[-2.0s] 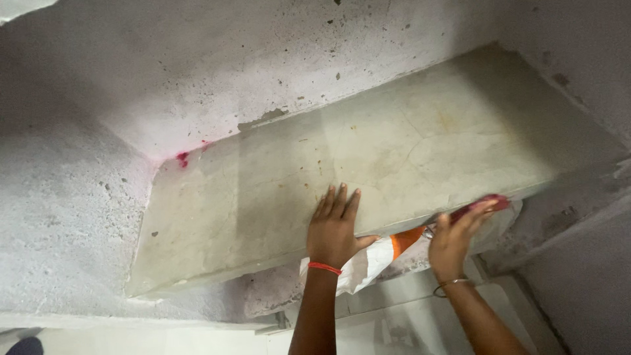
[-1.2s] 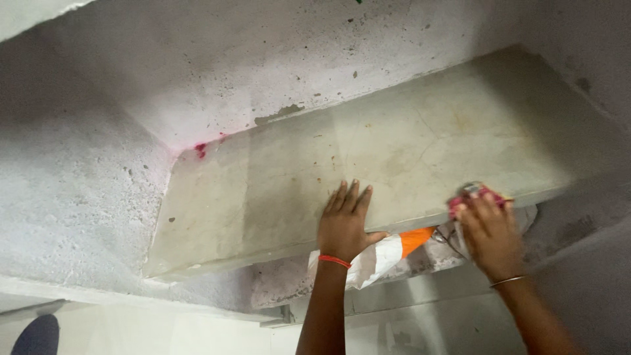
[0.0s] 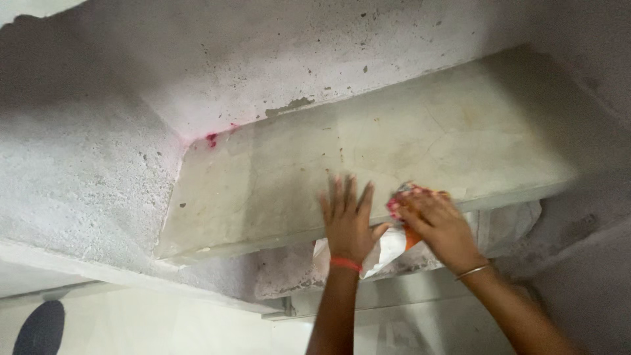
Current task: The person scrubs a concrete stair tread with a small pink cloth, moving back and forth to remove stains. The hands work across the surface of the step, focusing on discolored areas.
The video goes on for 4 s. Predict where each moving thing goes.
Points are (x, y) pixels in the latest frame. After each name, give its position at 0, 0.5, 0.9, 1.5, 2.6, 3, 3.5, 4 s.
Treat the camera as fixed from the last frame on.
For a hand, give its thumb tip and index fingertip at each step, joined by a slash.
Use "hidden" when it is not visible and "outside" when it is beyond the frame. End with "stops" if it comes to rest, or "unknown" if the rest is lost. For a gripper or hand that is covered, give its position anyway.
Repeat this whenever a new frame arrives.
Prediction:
small pink patterned cloth: (412, 202) (510, 188) (476, 199) (389, 210) (233, 224) (201, 236) (297, 163) (264, 137)
left hand: (387, 225)/(367, 184) (381, 239)/(356, 203) (382, 238)/(357, 207) (384, 252)/(354, 209) (219, 258)/(205, 235) (183, 251)/(176, 229) (211, 217)/(190, 203) (206, 218)/(187, 203)
right hand: (414, 219)/(396, 206) (483, 210)/(501, 185) (448, 225)/(460, 200) (375, 225)/(376, 207) (237, 253)/(223, 230) (193, 268)/(186, 247) (279, 188)/(284, 160) (237, 159)/(253, 132)

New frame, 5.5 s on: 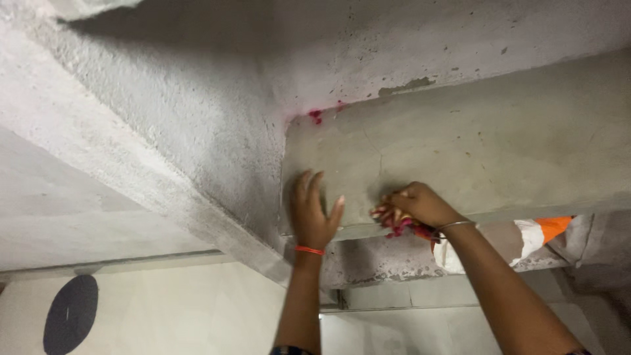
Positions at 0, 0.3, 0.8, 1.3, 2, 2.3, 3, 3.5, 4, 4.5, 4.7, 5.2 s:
small pink patterned cloth: (396, 219) (461, 218) (536, 175) (554, 163) (500, 170) (493, 168) (467, 161) (542, 183) outside (559, 192) (613, 179) (629, 153)
left hand: (342, 197)/(322, 172) (470, 174)/(453, 155) (491, 178)/(457, 154) (490, 179)/(450, 153) (488, 179)/(452, 155) (486, 176)/(453, 153) (490, 182)/(455, 153) (492, 188)/(461, 160) (485, 192)/(464, 172) (558, 174)/(529, 149) (583, 171)/(532, 142) (592, 177)/(537, 135)
right hand: (389, 197)/(384, 207) (451, 187)/(448, 193) (543, 159)/(540, 176) (532, 178)/(532, 143) (479, 186)/(489, 156) (475, 196)/(473, 166) (448, 189)/(448, 163) (527, 197)/(530, 173) outside (540, 213)/(542, 190) (612, 189)/(604, 173) (606, 163)/(602, 155)

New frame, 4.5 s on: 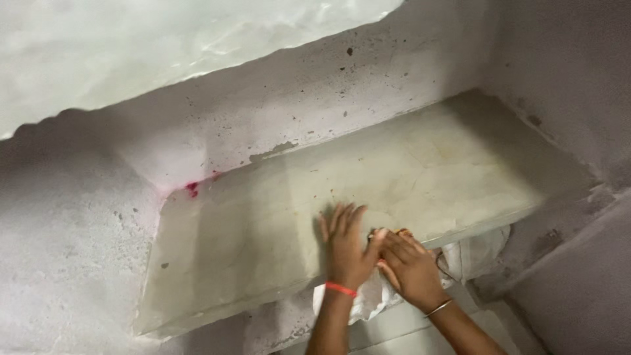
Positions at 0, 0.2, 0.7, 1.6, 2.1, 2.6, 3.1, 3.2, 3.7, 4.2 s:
small pink patterned cloth: (390, 240) (432, 220) (436, 198) (422, 143) (509, 148) (533, 171) (437, 200) (412, 211) (430, 187) (317, 204)
left hand: (378, 229)/(359, 206) (401, 221)/(367, 196) (407, 225)/(366, 191) (400, 217)/(355, 191) (396, 216)/(355, 193) (396, 216)/(357, 195) (401, 222)/(366, 196) (402, 224)/(370, 196) (284, 240)/(249, 219) (278, 240)/(249, 221)
right hand: (378, 261)/(379, 239) (430, 230)/(428, 214) (420, 209)/(421, 200) (404, 156)/(406, 157) (493, 152)/(496, 150) (506, 170)/(512, 169) (413, 207)/(430, 182) (400, 225)/(404, 191) (410, 193)/(418, 170) (301, 220)/(307, 194)

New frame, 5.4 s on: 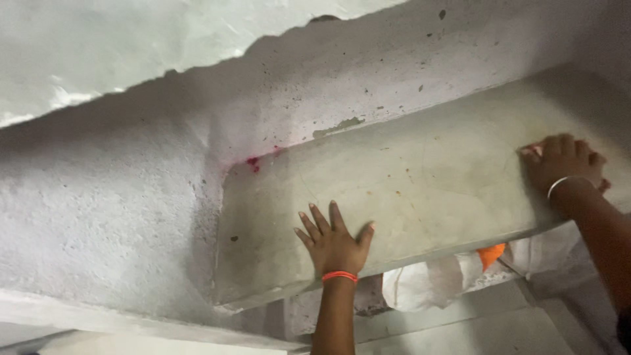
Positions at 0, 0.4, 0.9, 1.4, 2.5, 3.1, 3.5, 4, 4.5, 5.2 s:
small pink patterned cloth: (552, 156) (448, 142) (293, 172) (243, 209) (326, 196) (377, 195) (360, 219) (423, 221) (553, 178) (470, 154)
left hand: (372, 225)/(329, 204) (375, 225)/(330, 202) (372, 231)/(328, 201) (369, 226)/(322, 201) (370, 236)/(360, 220) (372, 225)/(329, 196) (380, 238)/(342, 197) (373, 234)/(338, 202) (368, 232)/(336, 200) (378, 222)/(334, 202)
right hand: (527, 150)/(550, 139) (421, 143)/(438, 137) (271, 182)/(283, 161) (231, 230)/(225, 206) (320, 215)/(314, 197) (366, 210)/(365, 182) (351, 258)/(338, 236) (411, 239)/(406, 208) (536, 181)/(530, 165) (456, 159)/(456, 152)

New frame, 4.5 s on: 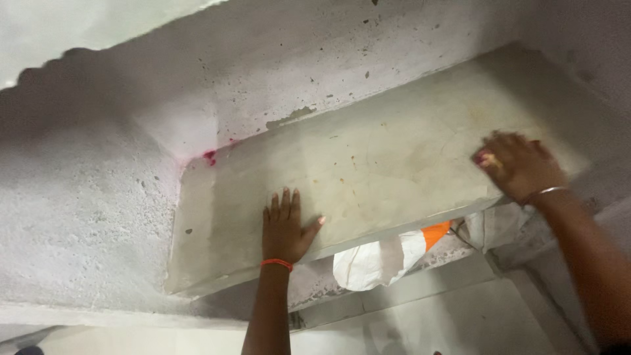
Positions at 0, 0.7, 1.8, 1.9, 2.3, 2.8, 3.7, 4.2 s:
small pink patterned cloth: (503, 157) (427, 137) (384, 188) (409, 180) (441, 178) (350, 224) (527, 155) (399, 167)
left hand: (323, 220)/(293, 190) (331, 210)/(290, 192) (331, 217)/(292, 195) stops
right hand: (485, 161)/(483, 145) (412, 143)/(415, 136) (372, 201)/(375, 172) (396, 191)/(399, 165) (422, 182)/(430, 157) (334, 234)/(335, 212) (507, 152)/(514, 146) (381, 174)/(389, 148)

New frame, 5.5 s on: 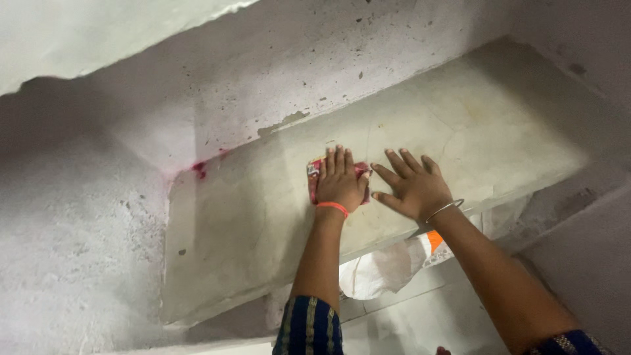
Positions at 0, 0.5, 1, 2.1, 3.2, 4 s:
small pink patterned cloth: (335, 181) (319, 160) (213, 214) (205, 266) (250, 226) (240, 210)
left hand: (367, 174)/(345, 149) (346, 149)/(323, 125) (234, 197)/(209, 186) (223, 232)/(176, 249) (267, 208)/(240, 198) (265, 188)/(231, 180)

